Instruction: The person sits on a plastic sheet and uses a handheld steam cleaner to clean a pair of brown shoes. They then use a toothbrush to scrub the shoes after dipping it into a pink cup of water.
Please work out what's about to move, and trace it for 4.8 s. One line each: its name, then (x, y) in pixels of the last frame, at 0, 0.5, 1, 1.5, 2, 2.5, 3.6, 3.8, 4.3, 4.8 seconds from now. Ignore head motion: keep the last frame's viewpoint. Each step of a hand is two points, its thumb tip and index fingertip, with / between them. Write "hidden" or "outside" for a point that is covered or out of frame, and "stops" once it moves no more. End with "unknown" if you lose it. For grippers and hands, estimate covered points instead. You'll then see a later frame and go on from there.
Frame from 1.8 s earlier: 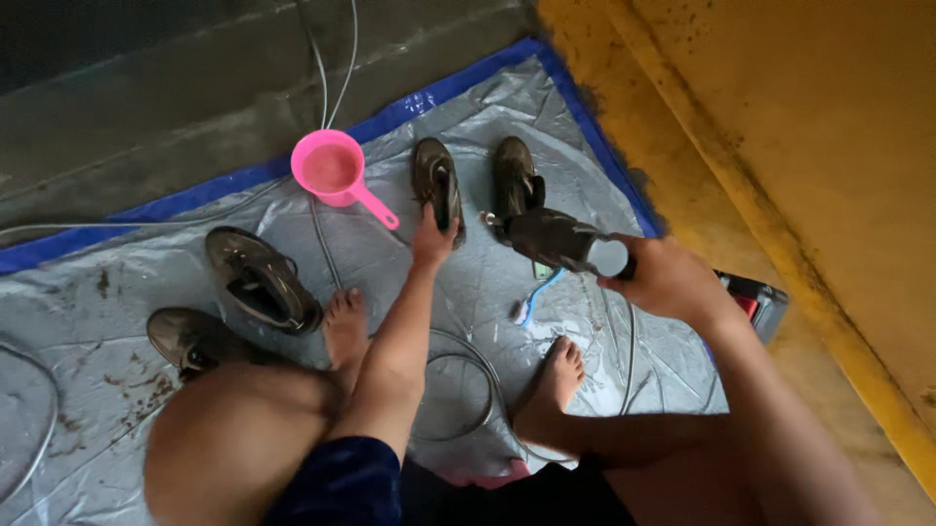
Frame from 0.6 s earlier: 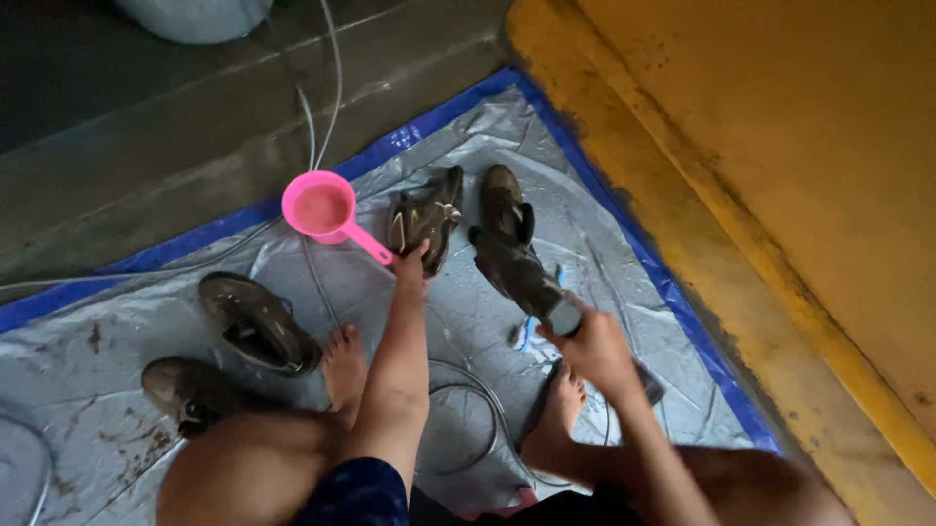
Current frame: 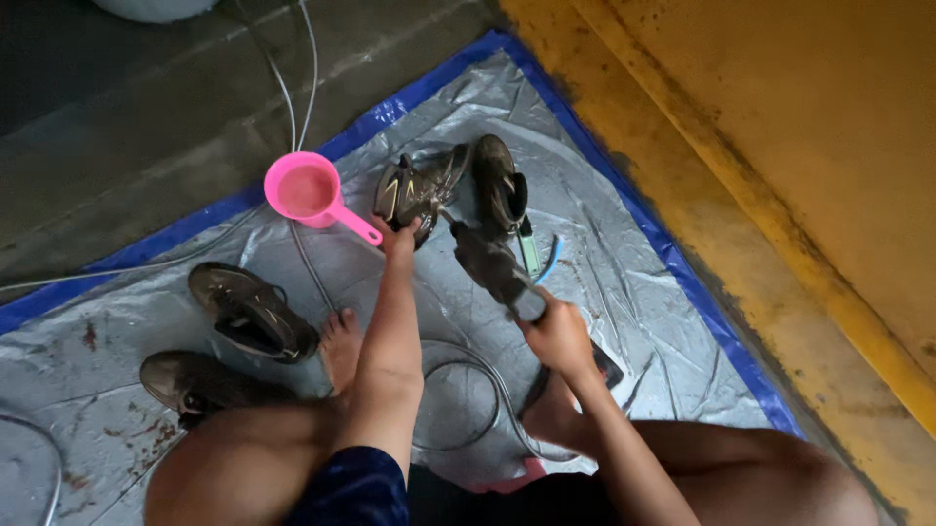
black handheld spray cleaner gun: (509, 285) (483, 287) (491, 298) (493, 289) (492, 307) (497, 314) (488, 328) (489, 321) (496, 307) (508, 290)
left hand: (421, 211)/(373, 210) (419, 196)/(370, 186) (409, 207)/(364, 190) (417, 244)/(410, 208) (415, 257)/(410, 218) (407, 244)/(407, 214) (404, 247)/(410, 212) (407, 247)/(411, 215) (417, 249)/(413, 213) (422, 249)/(413, 212)
right hand: (512, 317)/(527, 288) (512, 329)/(506, 295) (523, 343)/(515, 307) (518, 335)/(514, 299) (524, 347)/(513, 315) (529, 363)/(522, 324) (527, 369)/(516, 335) (525, 365)/(518, 330) (527, 352)/(523, 316) (531, 342)/(535, 307)

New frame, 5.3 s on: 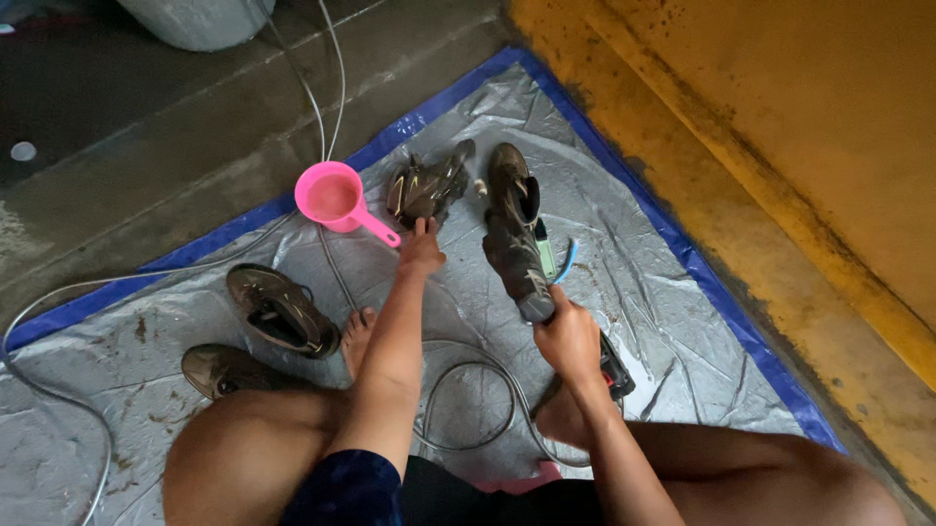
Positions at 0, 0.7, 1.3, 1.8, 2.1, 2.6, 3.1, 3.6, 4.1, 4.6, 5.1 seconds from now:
brown shoe: (430, 187) (429, 185) (430, 187) (431, 187) (431, 187) (433, 189) (448, 177) (448, 187) (452, 200) (459, 201) (457, 206)
black handheld spray cleaner gun: (524, 275) (522, 283) (523, 291) (520, 291) (536, 277) (541, 278) (549, 276) (559, 267) (563, 270) stops
left hand: (440, 256)/(431, 220) (441, 255)/(431, 220) (429, 254)/(431, 229) (434, 252)/(432, 228) (437, 246)/(431, 229) (432, 212)/(397, 221) (456, 204)/(416, 203) (455, 239)/(437, 207) (457, 246)/(460, 198) (488, 222)/(496, 200) (483, 238)/(486, 224)
right hand: (542, 322)/(547, 292) (540, 328)/(549, 296) (543, 334)/(549, 298) (535, 332)/(547, 298) (556, 323)/(563, 291) (547, 316)/(559, 297) (548, 309)/(569, 307) (553, 305)/(577, 305) (559, 307)/(586, 314) stops

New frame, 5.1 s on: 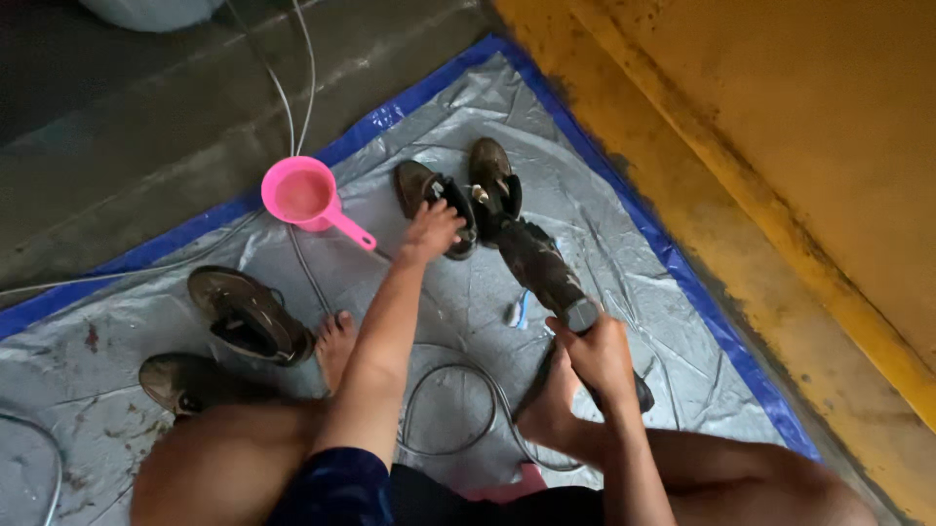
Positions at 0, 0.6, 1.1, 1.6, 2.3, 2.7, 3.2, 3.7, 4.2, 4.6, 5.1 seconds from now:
brown shoe: (436, 206) (431, 160) (428, 180) (421, 185) (423, 185) (424, 184) (424, 184) (424, 189) (424, 191) (426, 200) (437, 208)
black handheld spray cleaner gun: (553, 282) (566, 274) (550, 286) (543, 300) (550, 300) (555, 295) (554, 295) (564, 300) (553, 301) (571, 278) (608, 251)
left hand: (463, 240)/(466, 225) (412, 152)/(399, 163) (419, 184)/(391, 141) (414, 181)/(380, 137) (418, 185)/(388, 137) (416, 185)/(387, 137) (418, 186)/(387, 138) (420, 185)/(383, 140) (420, 170)/(386, 142) (403, 166)/(391, 164) (435, 188)/(386, 174)
right hand: (549, 319)/(573, 331) (561, 319)/(576, 323) (544, 326)/(567, 328) (546, 351)/(564, 351) (550, 347)/(563, 343) (554, 341)/(572, 341) (551, 342)/(574, 347) (565, 349)/(583, 341) (559, 351)/(578, 341) (572, 322)/(584, 333) (591, 270)/(597, 280)

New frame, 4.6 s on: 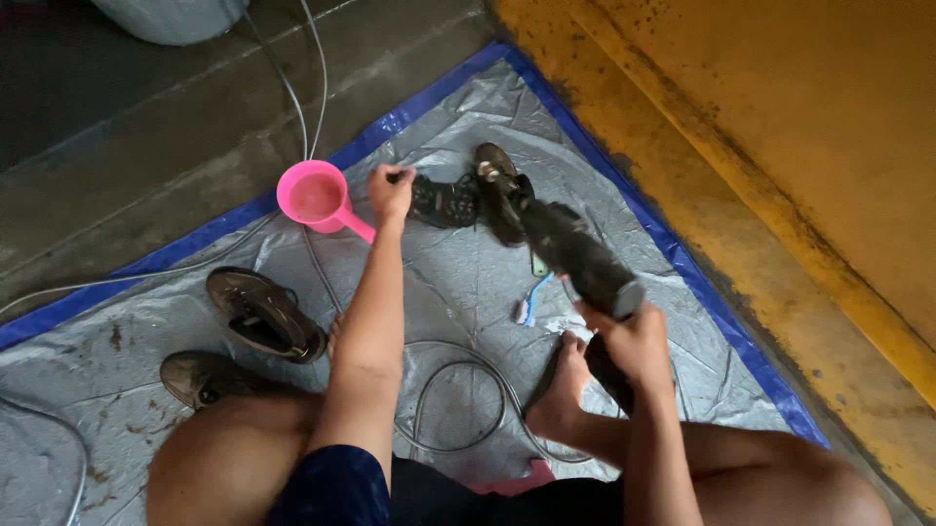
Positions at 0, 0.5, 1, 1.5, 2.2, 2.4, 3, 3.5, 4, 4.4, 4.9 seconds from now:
brown shoe: (434, 200) (444, 207) (484, 222) (495, 226) (487, 230) (486, 228) (472, 237) (471, 238) (469, 239) (471, 227) (465, 226)
black handheld spray cleaner gun: (579, 266) (613, 243) (580, 225) (598, 230) (612, 243) (621, 236) stops
blue scrub brush with white bristles: (535, 289) (535, 289) (535, 289) (535, 289) (535, 289) (535, 289) (535, 289) (535, 289) (535, 289) (580, 237) (605, 199)
left hand: (411, 167)/(400, 166) (443, 187)/(396, 175) (503, 240)/(480, 230) (535, 269)/(520, 266) (524, 275)/(512, 267) (516, 270)/(492, 246) (479, 254)/(472, 240) (481, 271)/(470, 247) (492, 278)/(469, 250) (481, 253)/(473, 225) (495, 259)/(498, 224)
right hand: (581, 311)/(593, 322) (599, 262)/(605, 272) (565, 240)/(570, 246) (590, 241)/(589, 251) (613, 265)/(627, 261) (612, 260)/(631, 249) (497, 262)/(498, 247) (479, 232)/(479, 217) (485, 230)/(491, 223) (524, 287)/(531, 277) (515, 252)/(519, 238)

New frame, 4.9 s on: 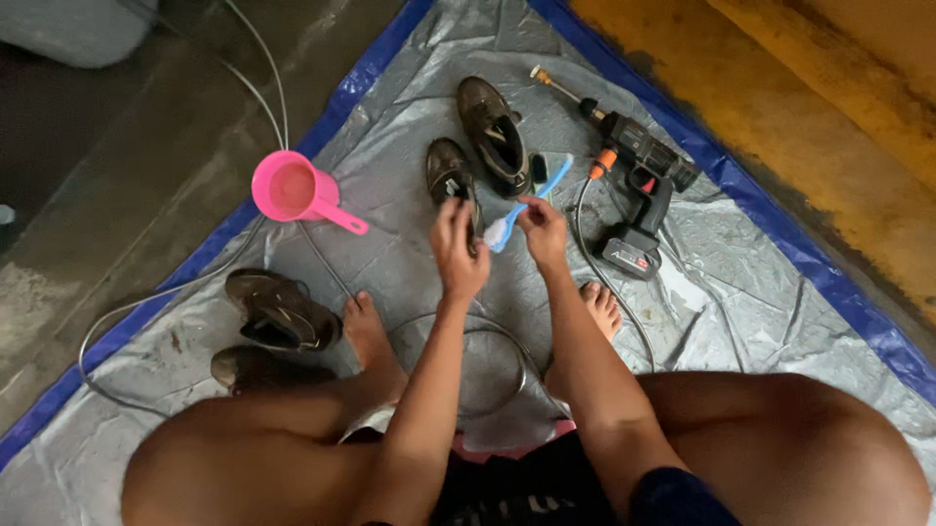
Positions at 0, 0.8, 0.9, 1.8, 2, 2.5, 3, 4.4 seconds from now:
blue scrub brush with white bristles: (529, 202) (473, 259) (468, 258) (451, 255) (448, 257) (448, 257) (406, 252) (425, 225)
pink plastic cup with handle: (288, 187) (288, 187) (288, 187) (288, 187) (288, 187) (288, 187) (288, 187) (370, 190)
left hand: (478, 238)/(470, 201) (479, 255)/(469, 216) (476, 251)/(459, 210) (454, 223)/(441, 200) (454, 225)/(442, 202) (464, 224)/(444, 206) (403, 217)/(395, 220) (427, 224)/(430, 226)
right hand: (516, 213)/(517, 196) (495, 212)/(491, 206) (488, 219)/(484, 214) (474, 239)/(472, 229) (473, 241)/(471, 231) (472, 244)/(471, 235) (450, 251)/(449, 236) (464, 236)/(462, 220)

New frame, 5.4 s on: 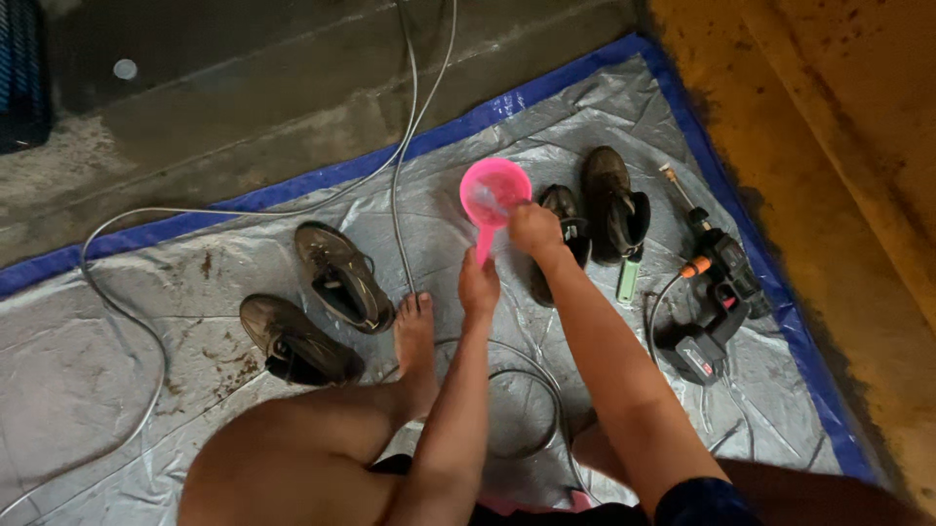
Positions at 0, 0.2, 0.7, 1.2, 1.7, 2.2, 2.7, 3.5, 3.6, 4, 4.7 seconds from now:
blue scrub brush with white bristles: (502, 209) (507, 207) (484, 218) (494, 210) (489, 216) (487, 215) (487, 211) (492, 209) (493, 199) (491, 202) (538, 216)
pink plastic cup with handle: (494, 193) (491, 194) (473, 204) stops
left hand: (489, 256)/(480, 247) (477, 255)/(470, 246) (481, 260)/(466, 237) (463, 264)/(464, 234) (467, 273)/(464, 235) (467, 271)/(462, 232) (468, 270)/(464, 232) (467, 267)/(463, 231) (465, 267)/(462, 231) (466, 269)/(464, 233) (499, 258)/(492, 234)
right hand: (516, 216)/(522, 225) (521, 219)/(525, 226) (506, 227)/(505, 229) (514, 225)/(512, 231) (506, 223)/(505, 229) (507, 225)/(505, 230) (496, 223)/(498, 227) (499, 220)/(497, 222) (511, 218)/(510, 219) (507, 220)/(507, 223) (564, 225)/(563, 219)

